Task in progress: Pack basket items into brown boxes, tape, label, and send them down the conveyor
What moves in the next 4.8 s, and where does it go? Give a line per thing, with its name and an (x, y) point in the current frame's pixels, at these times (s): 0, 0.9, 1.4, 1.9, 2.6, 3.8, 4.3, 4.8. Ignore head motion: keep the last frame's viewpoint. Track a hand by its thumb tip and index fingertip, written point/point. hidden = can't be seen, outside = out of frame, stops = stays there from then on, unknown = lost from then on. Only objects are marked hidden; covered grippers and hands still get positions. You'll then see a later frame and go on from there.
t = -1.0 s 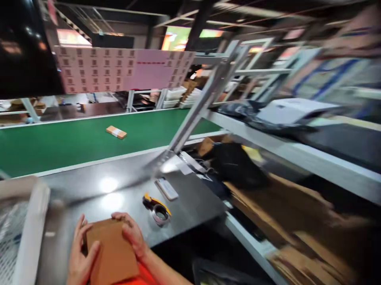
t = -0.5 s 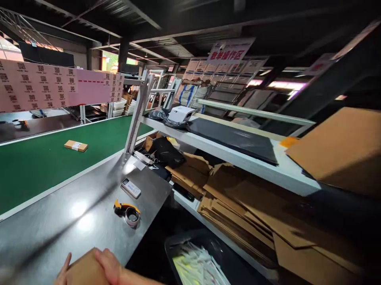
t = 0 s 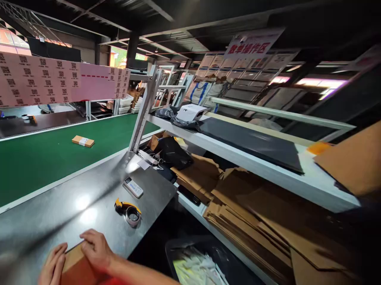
small brown cardboard box: (76, 267) (76, 274) outside outside outside outside outside outside
yellow tape dispenser: (129, 212) (103, 229) (72, 276) (73, 272) (76, 272) (76, 279) (83, 272) (90, 265)
right hand: (83, 248)/(78, 241) (113, 230)/(109, 223) (96, 256)/(79, 261) (96, 254)/(76, 263) (97, 270)/(81, 264) (98, 268)/(79, 267) unknown

